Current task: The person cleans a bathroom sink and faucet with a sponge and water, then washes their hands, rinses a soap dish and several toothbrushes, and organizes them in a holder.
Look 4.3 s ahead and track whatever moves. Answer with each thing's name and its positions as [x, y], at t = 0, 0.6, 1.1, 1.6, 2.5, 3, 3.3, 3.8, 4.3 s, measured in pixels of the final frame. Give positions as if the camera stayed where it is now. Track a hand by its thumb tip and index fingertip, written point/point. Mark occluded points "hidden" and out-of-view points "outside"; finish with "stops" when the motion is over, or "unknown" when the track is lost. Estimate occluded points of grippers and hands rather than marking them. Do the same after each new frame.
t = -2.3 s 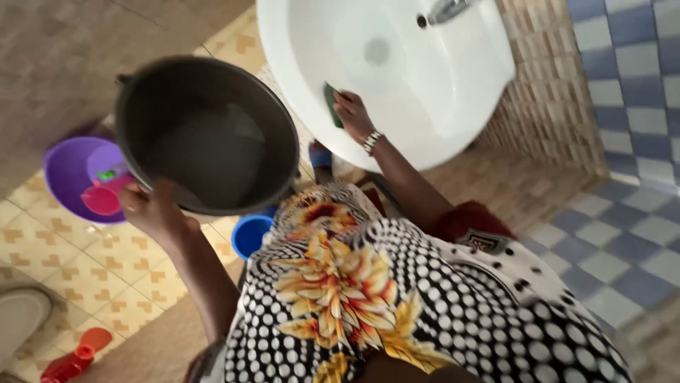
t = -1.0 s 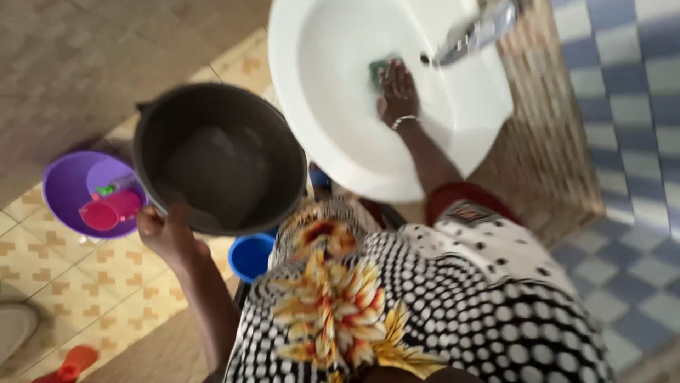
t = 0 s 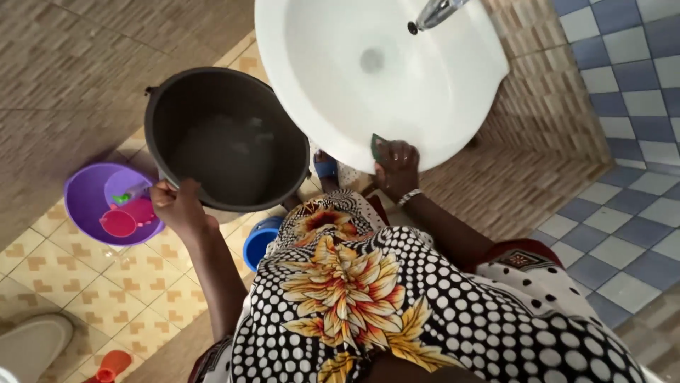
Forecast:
black plastic bucket: [226, 140] [229, 168] [219, 162] [228, 168] [253, 128] [203, 130] [195, 126] [193, 117] [202, 147]
dark green scouring sponge: [380, 149] [296, 31] [455, 97] [447, 93] [398, 69] [364, 53] stops
left hand: [192, 182]/[177, 190] [190, 208]/[175, 217] [191, 207]/[175, 217] [193, 208]/[175, 216] [188, 176]/[172, 189] [161, 176]/[143, 188] [175, 153]/[169, 162] [191, 141]/[189, 148] [208, 171]/[196, 160]
right hand: [381, 167]/[381, 143] [284, 65]/[286, 33] [440, 113]/[460, 89] [435, 102]/[456, 78] [340, 32]/[336, 50] unknown

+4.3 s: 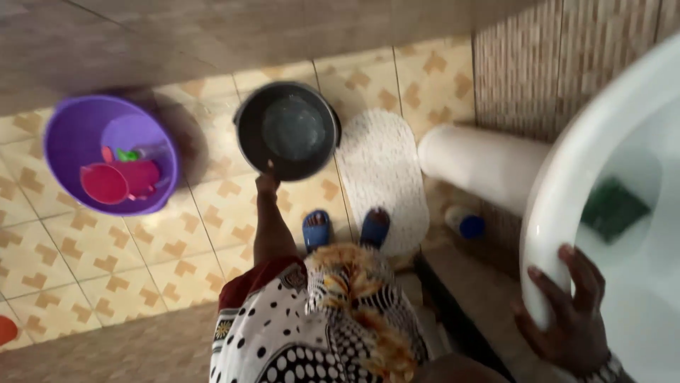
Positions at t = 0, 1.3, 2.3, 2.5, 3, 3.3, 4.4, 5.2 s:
dark green scouring sponge: [613, 211] [464, 211] [494, 221] [527, 232] [515, 221] [490, 194] [486, 189] [475, 202]
left hand: [283, 165]/[275, 144] [480, 183]/[462, 169] [468, 215]/[491, 201] [500, 217]/[522, 203] [514, 200]/[485, 202] [496, 174]/[472, 162] [488, 153]/[477, 151] [485, 173]/[468, 174]
right hand: [515, 302]/[539, 266] [453, 176]/[458, 160] [487, 202]/[481, 191] [508, 200]/[488, 189] [562, 224]/[578, 225] [651, 219]/[671, 226] [647, 253]/[679, 249] [477, 192]/[487, 174]

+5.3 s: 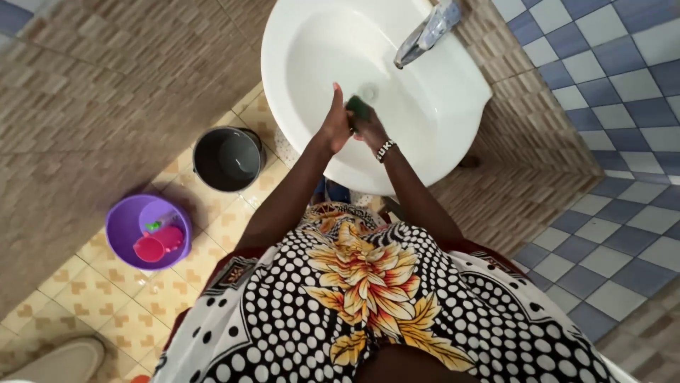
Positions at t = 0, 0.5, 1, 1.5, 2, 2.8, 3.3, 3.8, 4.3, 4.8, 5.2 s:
dark green scouring sponge: [358, 111] [382, 109] [364, 105] [375, 110] hidden hidden hidden hidden hidden hidden hidden
cream toothbrush holder: hidden hidden hidden hidden hidden hidden hidden hidden [90, 328] [130, 362] outside
white and green toothpaste tube: hidden hidden hidden hidden hidden hidden hidden hidden [105, 324] [149, 372] outside
black and silver toothpaste tube: hidden hidden hidden hidden hidden hidden hidden hidden [70, 310] [112, 356] outside
orange and black toothbrush: hidden hidden hidden hidden hidden hidden hidden hidden [54, 325] [97, 378] outside
left hand: [336, 88]/[347, 103] [346, 124]/[342, 110] [350, 111]/[349, 105] [314, 105]/[314, 98] [209, 245]/[209, 232] outside/[137, 374] outside/[136, 380] outside/[88, 373] [149, 349]/[122, 360] [147, 374]/outside outside
right hand: [352, 117]/[353, 101] [383, 111]/[385, 98] [370, 115]/[371, 110] [321, 102]/[326, 101] [217, 230]/[218, 234] [129, 354]/[133, 371] [139, 360]/[141, 369] [93, 350]/[94, 356] [106, 290]/[115, 284] [161, 360]/[133, 336] outside

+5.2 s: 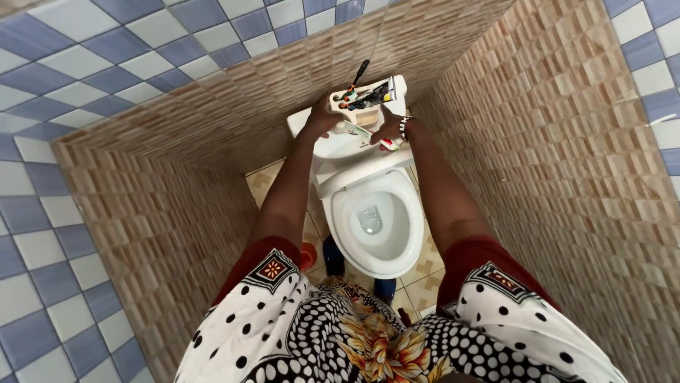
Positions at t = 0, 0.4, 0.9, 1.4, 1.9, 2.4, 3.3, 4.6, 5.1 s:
cream toothbrush holder: [361, 106] [364, 118] [435, 134] [672, 203] [648, 325] outside outside outside outside
white and green toothpaste tube: [362, 133] [376, 143] [446, 169] outside outside outside outside outside outside
black and silver toothpaste tube: [377, 94] [381, 102] [475, 102] outside outside outside outside outside outside
blue and black toothbrush: [358, 103] [363, 114] [441, 124] outside outside outside outside outside outside
mint green toothbrush: [351, 97] [351, 110] [438, 104] outside outside outside outside outside outside
orange and black toothbrush: [357, 79] [358, 90] [441, 91] outside outside outside outside outside outside
left hand: [345, 118]/[328, 90] [358, 127]/[331, 107] [426, 136]/[400, 114] [678, 213]/[649, 149] [675, 346]/[662, 298] outside outside outside outside
right hand: [370, 146]/[386, 100] [383, 152]/[390, 108] [457, 188]/[474, 129] [677, 308]/outside outside outside outside outside outside

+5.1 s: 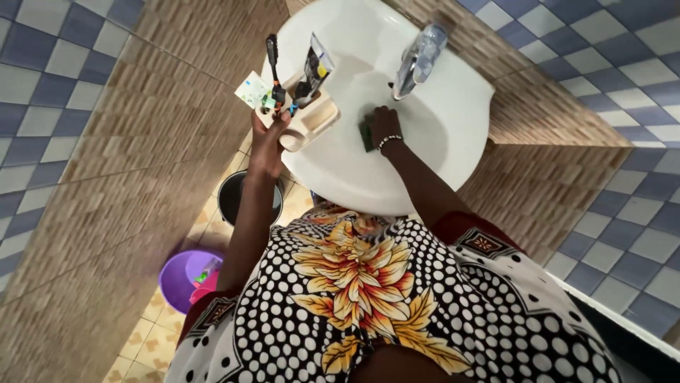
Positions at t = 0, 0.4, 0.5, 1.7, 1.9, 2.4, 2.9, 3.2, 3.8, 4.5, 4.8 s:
cream toothbrush holder: [302, 117] [300, 113] [302, 118] [306, 123] [310, 119] [328, 126] [331, 127] [333, 121] [325, 115] [328, 116] [332, 112]
white and green toothpaste tube: [255, 94] [253, 90] [254, 92] [259, 99] [265, 99] [288, 94] [291, 95] [289, 90] [285, 91] stops
black and silver toothpaste tube: [314, 68] [314, 67] [320, 73] [318, 87] [315, 81] [338, 124] [339, 133] [366, 124] [423, 84] [402, 161] [402, 161]
blue and black toothbrush: [295, 103] [294, 101] [297, 105] [303, 108] [305, 102] [326, 117] [331, 110] [332, 96] [323, 101] [332, 96] [350, 104]
mint green toothbrush: [270, 103] [266, 99] [274, 104] [282, 103] [281, 94] [305, 111] [309, 101] [303, 93] [298, 96] [312, 94] [310, 89]
orange and black toothbrush: [275, 72] [273, 69] [278, 73] [285, 78] [286, 73] [313, 83] [318, 79] [316, 70] [308, 76] [311, 71] [310, 67]
left hand: [287, 115]/[269, 97] [284, 115]/[268, 96] [288, 116]/[271, 97] [293, 121]/[272, 103] [296, 116]/[279, 103] [315, 124]/[298, 101] [319, 117]/[304, 100] [318, 112]/[304, 97] [311, 115]/[300, 96] [321, 112]/[302, 99] [320, 111]/[299, 97]
right hand: [377, 127]/[374, 121] [378, 120]/[375, 115] [374, 117]/[375, 114] [368, 121]/[375, 120] [355, 114]/[367, 104] [343, 117]/[342, 81] [342, 110]/[346, 78] [373, 91]/[379, 56] [418, 90]/[430, 65] [334, 120]/[346, 100] [358, 100]/[364, 91]

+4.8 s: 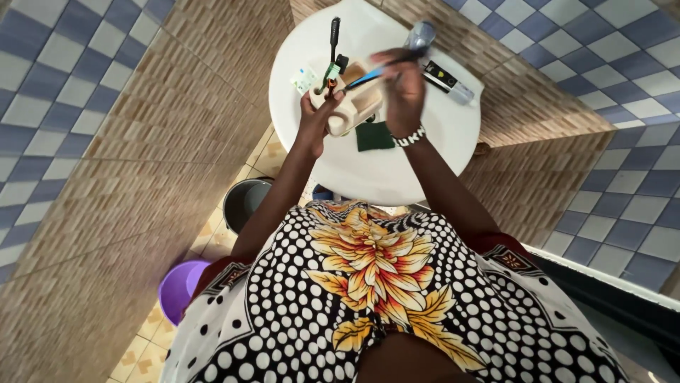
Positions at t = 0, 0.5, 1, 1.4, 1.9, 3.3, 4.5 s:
cream toothbrush holder: [350, 100] [331, 105] [348, 113] [346, 108] [331, 108] [349, 138] [299, 136]
white and green toothpaste tube: [305, 82] [308, 82] [313, 90] [307, 90] [292, 93] [335, 91] [332, 116]
blue and black toothbrush: [374, 73] [346, 85] [383, 56] [478, 23] [424, 57] [431, 55] hidden
mint green toothbrush: [333, 73] [346, 64] [374, 39] [469, 27] [421, 61] [434, 62] hidden
orange and black toothbrush: [334, 53] [346, 49] [351, 73] [413, 53] [432, 60] [437, 60] hidden
left hand: [340, 96]/[319, 89] [345, 103]/[323, 92] [355, 111]/[330, 100] [347, 109]/[319, 99] [330, 106]/[303, 102] [336, 143]/[340, 109] [315, 141]/[292, 133]
right hand: [379, 76]/[384, 70] [332, 86]/[338, 73] [362, 68]/[372, 63] [437, 35]/[437, 25] [428, 71]/[436, 65] [372, 86]/[370, 80] [358, 118]/[363, 108]

